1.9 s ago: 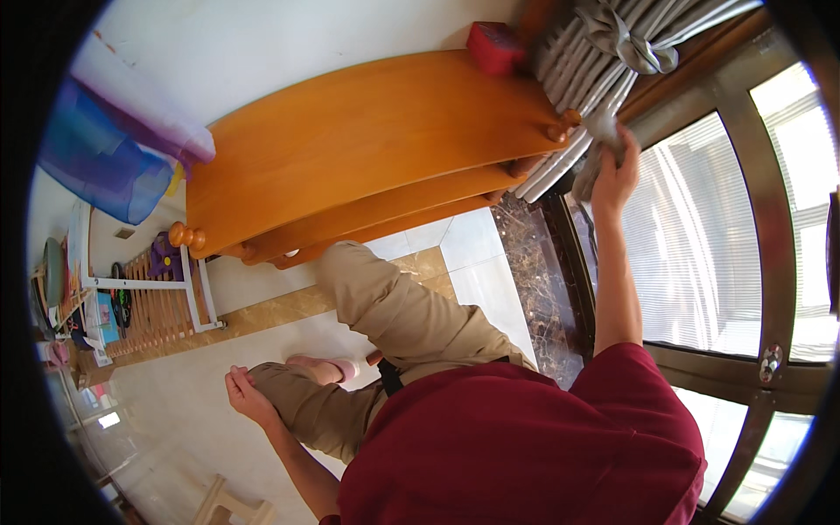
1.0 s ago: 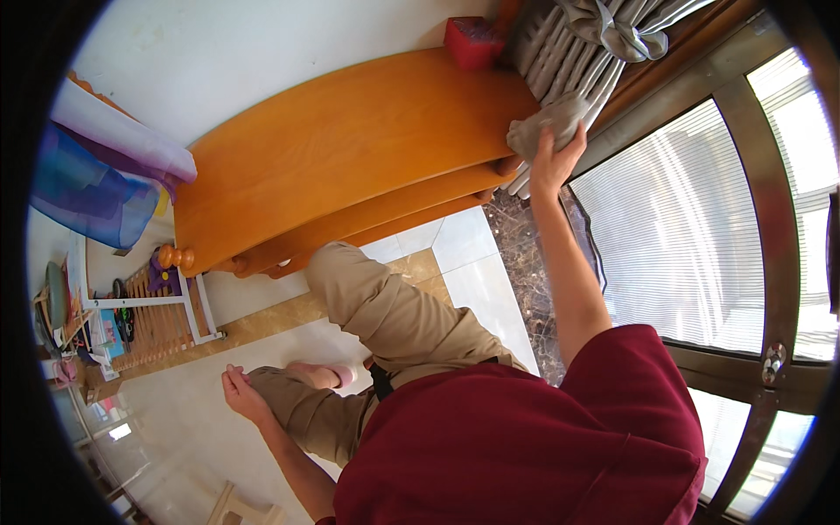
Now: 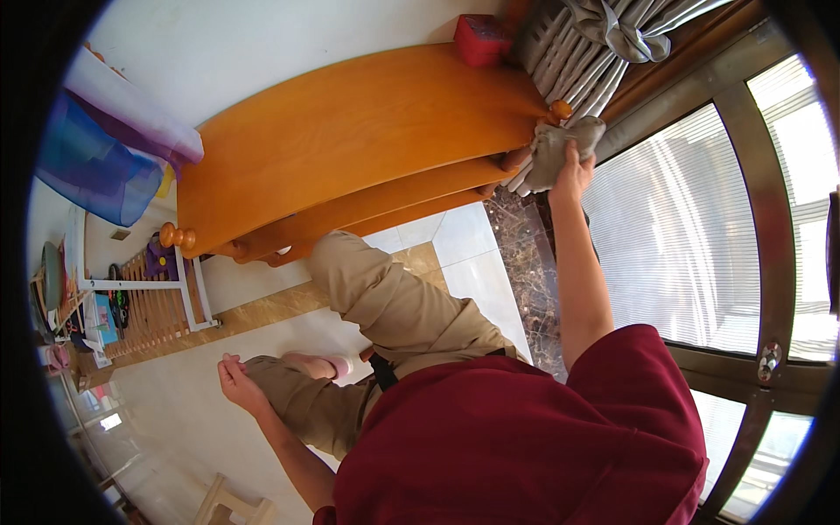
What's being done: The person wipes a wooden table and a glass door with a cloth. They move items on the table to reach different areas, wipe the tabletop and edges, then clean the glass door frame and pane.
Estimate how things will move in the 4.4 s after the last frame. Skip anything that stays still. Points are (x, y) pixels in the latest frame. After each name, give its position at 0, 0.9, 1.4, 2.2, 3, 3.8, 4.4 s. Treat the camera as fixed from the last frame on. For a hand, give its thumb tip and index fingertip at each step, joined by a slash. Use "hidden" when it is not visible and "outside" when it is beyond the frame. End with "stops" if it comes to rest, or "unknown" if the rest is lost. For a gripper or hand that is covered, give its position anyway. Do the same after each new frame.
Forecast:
gray cleaning cloth: (558, 148) (507, 162) (523, 158) (514, 167) (404, 129) (212, 205) (159, 244)
left hand: (225, 354)/(239, 359) (231, 314)/(240, 317) (273, 231)/(263, 180) (278, 226)/(266, 178) (229, 389)/(217, 379) (239, 407)/(239, 405) (237, 411)/(237, 408)
right hand: (568, 138)/(576, 137) (517, 158)/(525, 153) (507, 154)/(539, 142) (507, 177)/(512, 144) (395, 120)/(395, 91) (209, 204)/(191, 189) (182, 243)/(151, 243)

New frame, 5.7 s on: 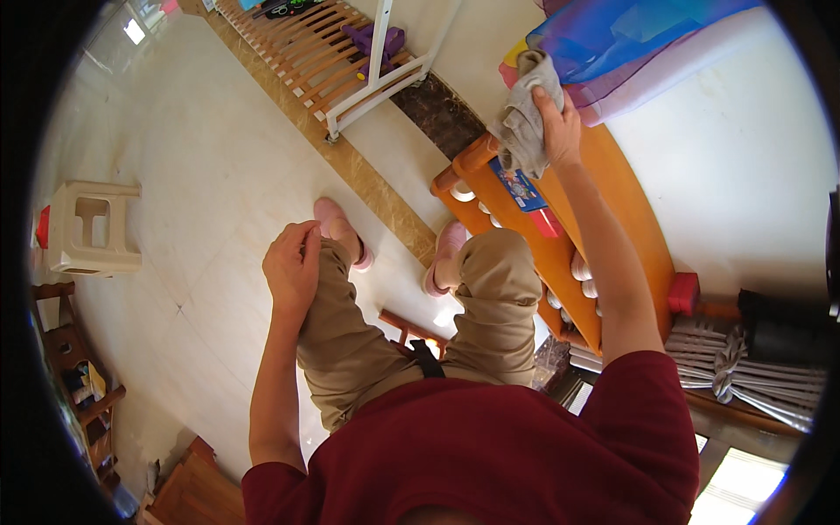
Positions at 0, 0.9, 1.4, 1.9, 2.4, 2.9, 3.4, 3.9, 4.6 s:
gray cleaning cloth: (526, 113) (537, 119) (572, 152) (603, 179) (565, 189) (540, 194) (492, 140) (497, 194) (545, 279)
left hand: (314, 230)/(315, 226) (322, 225)/(325, 222) (318, 227)/(319, 225) (313, 229)/(315, 227) (312, 233)/(314, 231) (315, 231)/(317, 229) (303, 239)/(306, 238) (299, 241)/(301, 240) (303, 227)/(304, 225)
right hand: (531, 93)/(538, 84) (523, 105)/(528, 83) (567, 110)/(578, 107) (606, 160)/(617, 155) (565, 174)/(573, 156) (540, 206)/(546, 176) (460, 151)/(461, 138) (471, 211)/(459, 194) (537, 290)/(537, 269)

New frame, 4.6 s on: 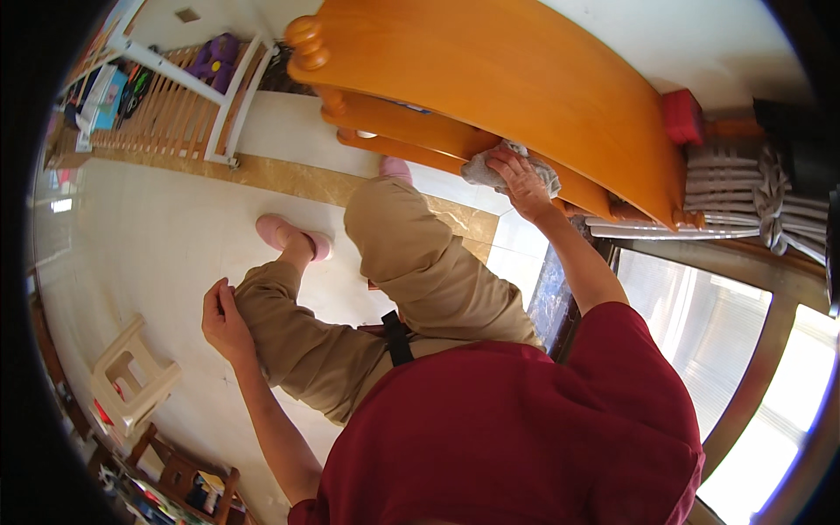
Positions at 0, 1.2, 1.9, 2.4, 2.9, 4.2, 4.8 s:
gray cleaning cloth: (505, 169) (578, 207) (381, 142) (335, 166) (351, 214) (602, 77) (419, 8)
left hand: (221, 285)/(225, 280) (235, 263)/(236, 257) (233, 294)/(235, 289) (227, 297)/(230, 292) (305, 249)/(294, 222) (259, 256)/(255, 248) (246, 253)/(246, 248)
right hand: (504, 185)/(489, 163) (599, 209)/(590, 205) (410, 132)/(399, 133) (356, 129)/(333, 133) (374, 159)/(329, 170) (580, 81)/(591, 66) (403, 43)/(392, 16)

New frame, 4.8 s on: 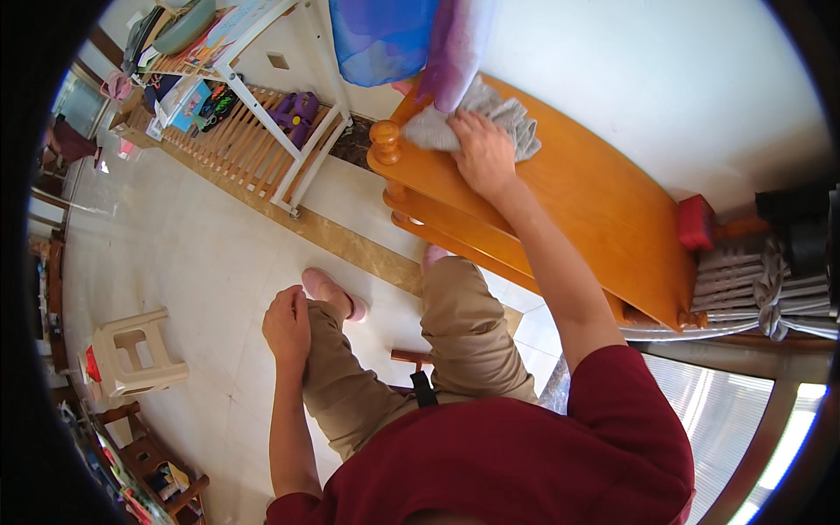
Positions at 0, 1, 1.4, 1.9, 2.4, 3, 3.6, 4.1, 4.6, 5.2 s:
gray cleaning cloth: (475, 121) (646, 199) (673, 262) (610, 222) (436, 119) (412, 104) (381, 156) (533, 126) (488, 123) (456, 155)
left hand: (298, 294)/(298, 290) (302, 287)/(302, 281) (306, 287)/(306, 280) (311, 295)/(312, 288) (303, 271)/(307, 274) (304, 260)/(306, 262) (277, 277)/(280, 279) (275, 275)/(280, 277) (284, 270)/(288, 272) (292, 262)/(294, 264)
right hand: (459, 150)/(453, 125) (641, 222)/(642, 203) (670, 288)/(676, 267) (598, 236)/(602, 212) (426, 135)/(414, 110) (420, 139)/(419, 105) (374, 129)/(380, 117) (533, 102)/(543, 90) (465, 99)/(472, 87) (443, 170)/(436, 143)

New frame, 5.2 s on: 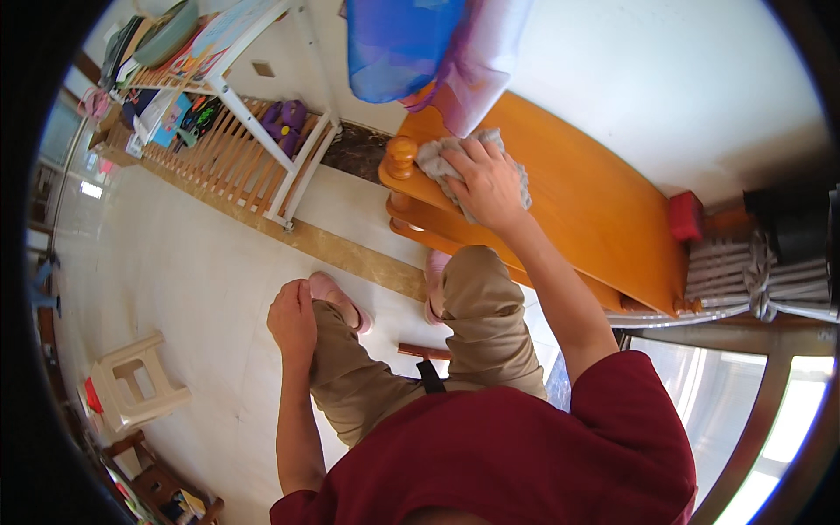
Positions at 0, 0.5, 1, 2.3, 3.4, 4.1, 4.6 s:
gray cleaning cloth: (466, 167) (616, 240) (639, 267) (657, 277) (669, 306) (559, 139) (494, 190)
left hand: (303, 283)/(304, 284) (181, 305)/(193, 262) unknown
right hand: (453, 182)/(445, 155) (608, 238)/(617, 223) (632, 271)/(646, 257) (659, 278)/(671, 266) (672, 303)/(690, 301) (542, 124)/(546, 125) (475, 206)/(466, 194)

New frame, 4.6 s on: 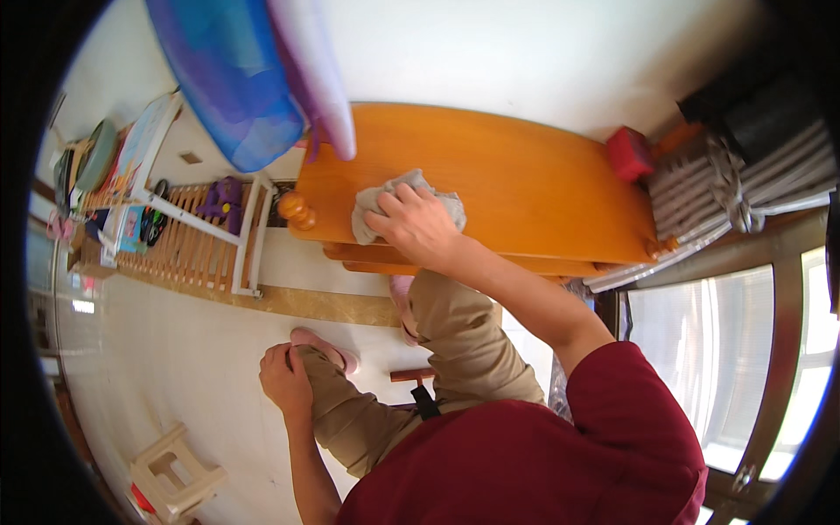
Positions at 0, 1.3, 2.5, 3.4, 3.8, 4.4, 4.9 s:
gray cleaning cloth: (404, 206) (807, 213) (738, 235) (655, 267) (760, 234) (726, 248) (789, 233)
left hand: (292, 349)/(291, 347) (302, 329)/(290, 322) (543, 247)/(555, 199) (550, 254)/(553, 203) (550, 245)/(554, 198) stops

